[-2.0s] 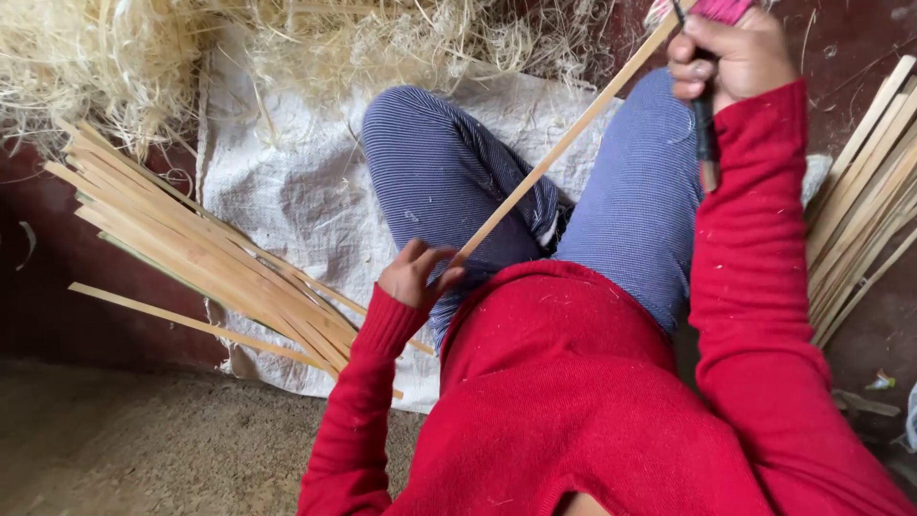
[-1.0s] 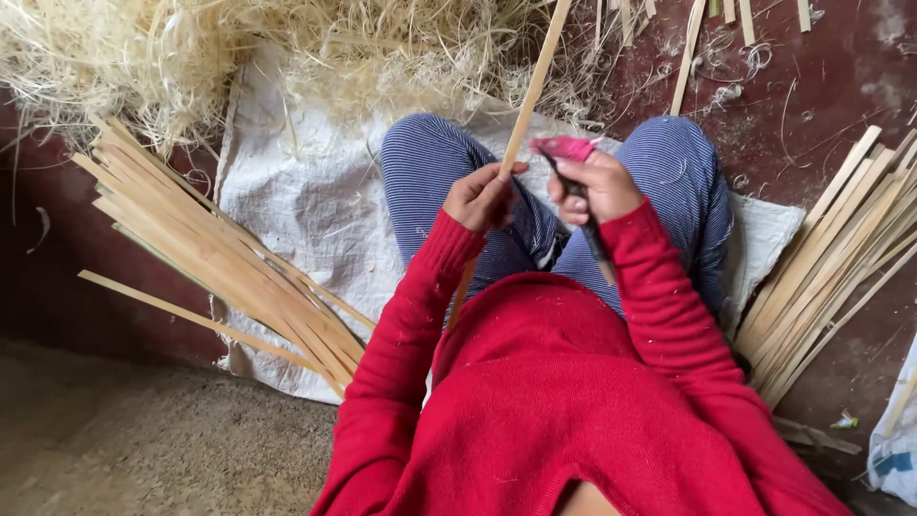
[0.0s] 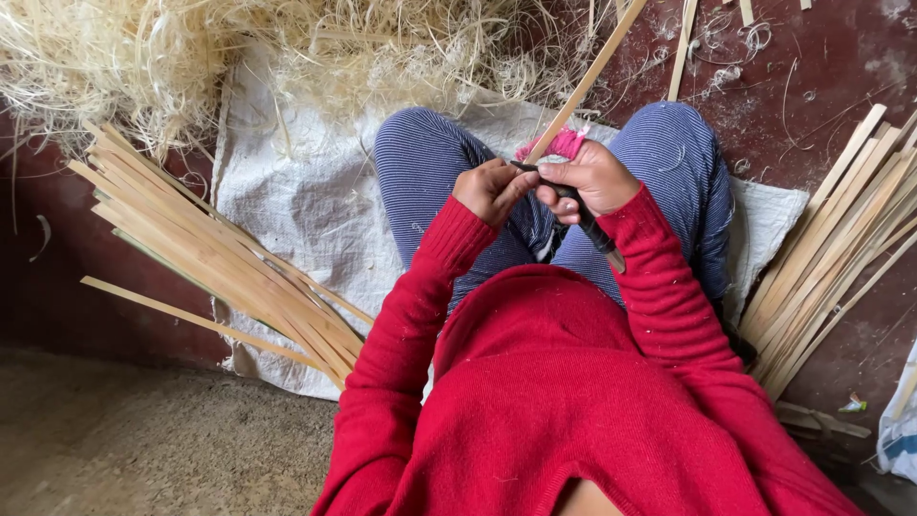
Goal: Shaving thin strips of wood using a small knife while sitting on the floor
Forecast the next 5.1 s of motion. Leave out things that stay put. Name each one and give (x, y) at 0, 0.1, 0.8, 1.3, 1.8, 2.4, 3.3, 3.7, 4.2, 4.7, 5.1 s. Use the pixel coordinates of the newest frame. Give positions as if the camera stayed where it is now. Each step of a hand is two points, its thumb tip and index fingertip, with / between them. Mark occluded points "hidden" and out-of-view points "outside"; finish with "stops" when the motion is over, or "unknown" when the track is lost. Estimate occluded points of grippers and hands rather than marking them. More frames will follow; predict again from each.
small black-handled knife: (576, 208) (577, 206) (568, 210) (592, 173) (622, 145) (599, 166) (652, 127) (747, 75) (658, 152) (561, 215) (613, 165)
thin wood strip: (533, 158) (533, 157) (531, 159) (529, 167) (536, 164) (528, 159) (523, 182) (555, 173) (524, 182) (514, 173) (497, 214)
left hand: (536, 173)/(516, 195) (534, 172)/(517, 196) (522, 182)/(516, 196) (515, 196)/(521, 215) (494, 218)/(501, 238) (496, 210)/(500, 237) (485, 236)/(486, 263) (465, 268)/(469, 292) (458, 255)/(464, 282) (495, 208)/(497, 218) (477, 244)/(480, 246)
right hand: (538, 170)/(527, 159) (538, 168)/(530, 163) (529, 176)/(519, 160) (554, 139)/(547, 116) (587, 106)/(585, 87) (561, 127)/(546, 107) (614, 71)/(597, 63) (727, 1)/(734, 19) (637, 90)/(615, 69) (516, 183)/(507, 167) (575, 128)/(565, 107)

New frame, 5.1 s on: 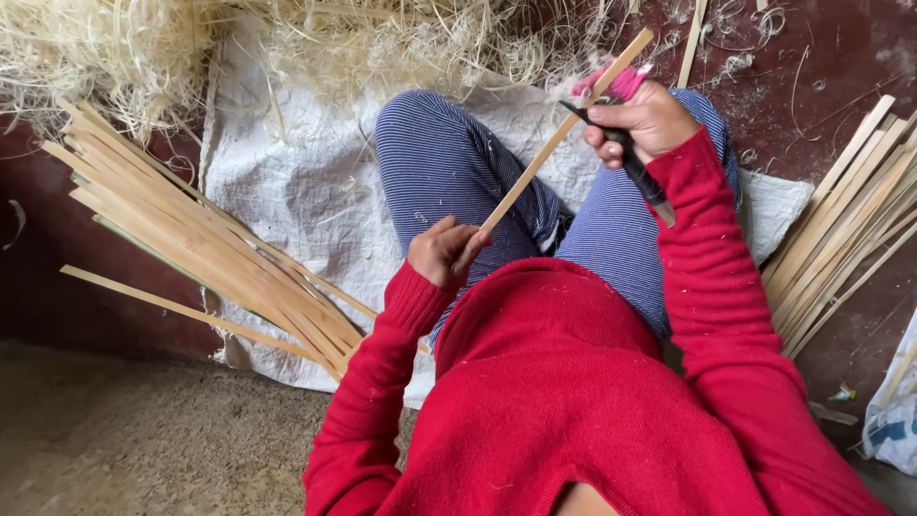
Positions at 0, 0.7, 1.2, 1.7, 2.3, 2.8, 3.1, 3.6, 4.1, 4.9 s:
small black-handled knife: (626, 155) (739, 84) (648, 123) (647, 125) (742, 87) (646, 133) (633, 134) (684, 113) (593, 190) (636, 148)
thin wood strip: (504, 205) (462, 254) (483, 224) (472, 234) (462, 246) (456, 244) (447, 249) (451, 233) (506, 155) (538, 157)
left hand: (483, 236)/(485, 238) (453, 273)/(455, 279) (468, 246)/(469, 248) (460, 252)/(455, 264) (450, 263)/(450, 276) (453, 256)/(457, 257) (437, 256)/(453, 248) (446, 245)/(443, 230) (499, 171)/(492, 146) (494, 203)/(499, 200)
right hand: (587, 116)/(578, 94) (729, 14)/(739, 19) (624, 66)/(614, 32) (615, 72)/(607, 46) (730, 21)/(738, 25) (624, 76)/(617, 46) (611, 74)/(604, 43) (679, 42)/(668, 25) (575, 117)/(574, 146) (639, 84)/(644, 109)

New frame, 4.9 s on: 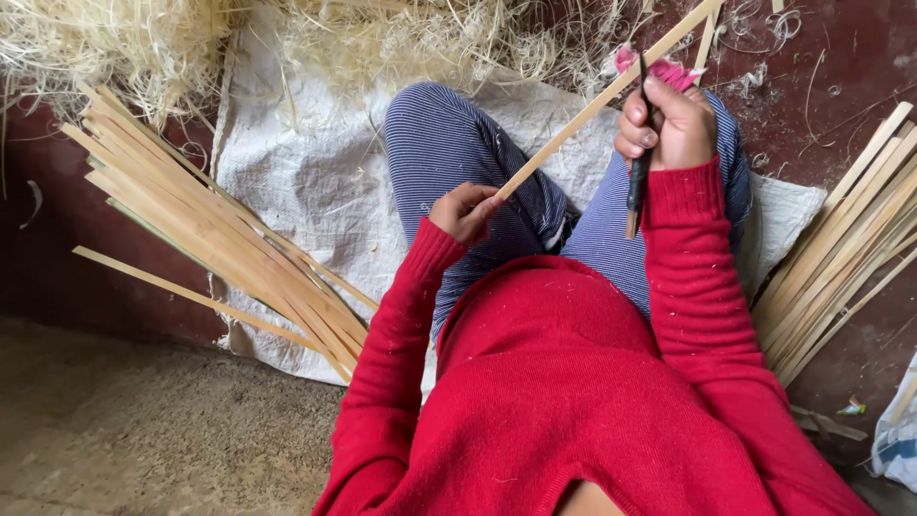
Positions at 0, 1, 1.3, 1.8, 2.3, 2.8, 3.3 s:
small black-handled knife: (642, 146) (575, 211) (576, 211) (592, 204) (582, 208) (597, 199) (573, 209)
thin wood strip: (545, 153) (526, 165) (525, 162) (535, 164) (533, 158) (535, 163) (517, 147)
left hand: (499, 198)/(504, 197) (528, 183)/(541, 172) (536, 174)/(541, 179) (533, 185)/(541, 189) (532, 175)/(522, 191) (542, 171)/(522, 204) (512, 161)/(522, 155)
right hand: (647, 82)/(651, 107) (532, 171)/(520, 161) (528, 172)/(519, 168) (551, 160)/(534, 142) (535, 167)/(523, 152) (547, 138)/(554, 166) (532, 162)/(516, 141)

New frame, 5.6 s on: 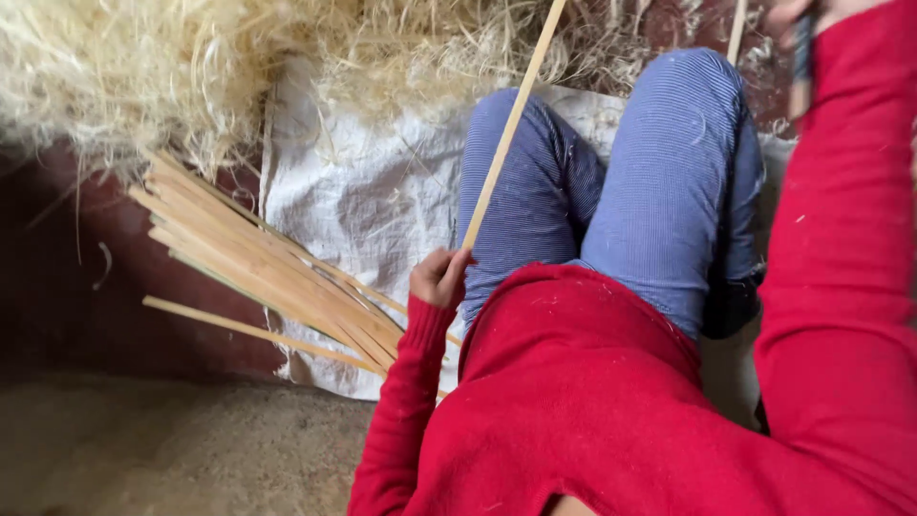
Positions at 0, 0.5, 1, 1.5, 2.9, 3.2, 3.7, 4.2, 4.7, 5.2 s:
small black-handled knife: (802, 50) (604, 168) (676, 111) (783, 42) (687, 130) (689, 129) (700, 110) (696, 121) (677, 128) (693, 120)
thin wood strip: (486, 193) (536, 167) (573, 180) (514, 220) (649, 80) (633, 111) (556, 217) (621, 132) (616, 130) (561, 234)
left hand: (469, 250)/(477, 262) (526, 204)/(532, 218) (538, 255)/(543, 268) (498, 285)/(506, 296) (646, 92)/(635, 101) (634, 119)/(622, 131) (554, 225)/(547, 235) (631, 127)/(622, 151) (618, 142)/(611, 159) (530, 286)/(520, 304)
right hand: outside/(727, 9) (559, 130)/(561, 131) (650, 49)/(636, 40) outside (658, 83)/(661, 87) (658, 83)/(653, 87) (685, 59)/(689, 69) (676, 73)/(661, 63) (662, 84)/(657, 66) (676, 77)/(675, 70)

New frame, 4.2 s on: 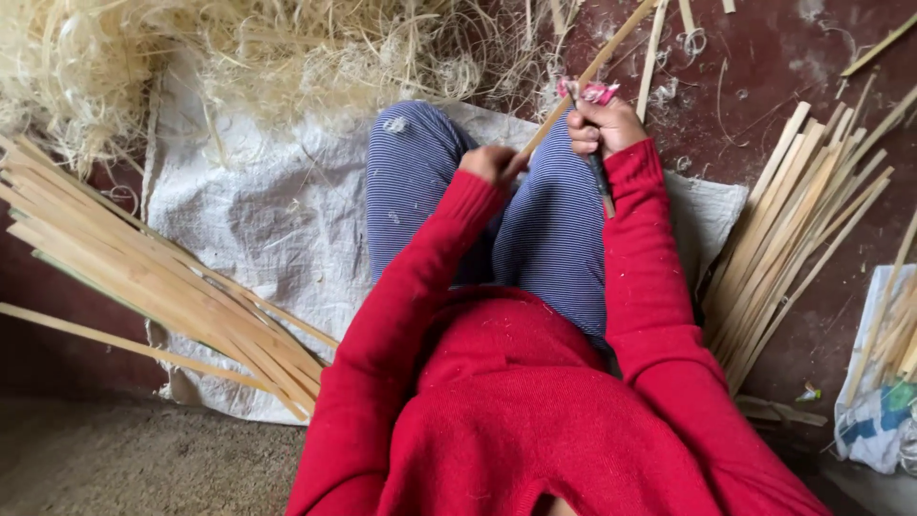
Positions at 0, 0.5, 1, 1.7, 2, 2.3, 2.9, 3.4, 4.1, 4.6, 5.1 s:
small black-handled knife: (593, 153) (577, 158) (595, 151) (571, 176) (568, 174) (566, 168) (552, 174) (559, 174) (572, 180) (576, 173) (578, 166)
thin wood strip: (521, 158) (516, 155) (458, 258) (529, 132) (515, 147) (483, 203) (474, 198) (453, 249) (477, 218) (465, 238) (463, 243)
left hand: (528, 154)/(523, 176) (513, 170)/(510, 185) (424, 311)/(414, 327) (531, 136)/(518, 144) (516, 149)/(506, 160) (492, 188)/(486, 203) (490, 177)/(484, 187) (468, 227)/(467, 234) (496, 208)/(486, 204) (408, 137)/(389, 107) (461, 254)/(455, 252)
right hand: (575, 103)/(562, 91) (564, 112)/(558, 93) (579, 106)/(578, 99) (539, 124)/(546, 139) (532, 131)/(539, 132) (535, 118)/(538, 117) (517, 136)/(522, 132) (523, 136)/(526, 134) (551, 108)/(551, 115) (552, 113)/(554, 123) (562, 108)/(563, 117)

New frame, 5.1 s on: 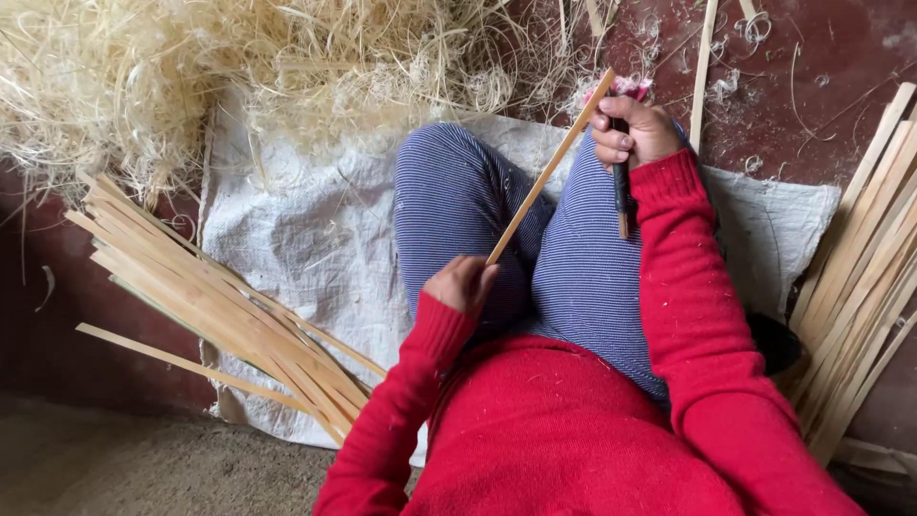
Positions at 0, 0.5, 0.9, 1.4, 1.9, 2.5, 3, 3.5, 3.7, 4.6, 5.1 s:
small black-handled knife: (620, 166) (629, 164) (629, 176) (780, 273) (711, 333) (823, 383) (714, 375) (737, 371) (776, 365) (713, 356) (709, 342)
thin wood strip: (496, 255) (219, 280) (224, 309) hidden hidden hidden hidden hidden hidden hidden hidden
left hand: (495, 267)/(489, 266) (223, 288)/(248, 289) (317, 285)/(272, 286) (505, 142)/(523, 120) (694, 265)/(749, 205) (596, 122)/(608, 40) (689, 182)/(699, 171) (659, 295)/(664, 279) (675, 370)/(699, 316) (622, 96)/(631, 82) (705, 146)/(715, 145)
right hand: (599, 104)/(600, 114) (619, 79)/(614, 111) (639, 83)/(607, 116) (804, 186)/(798, 190) (706, 271)/(665, 293) (866, 322)/(863, 324) (714, 315)/(717, 315) (721, 313)/(736, 320) (751, 307)/(767, 298) (696, 285)/(707, 263) (712, 281)/(708, 276)

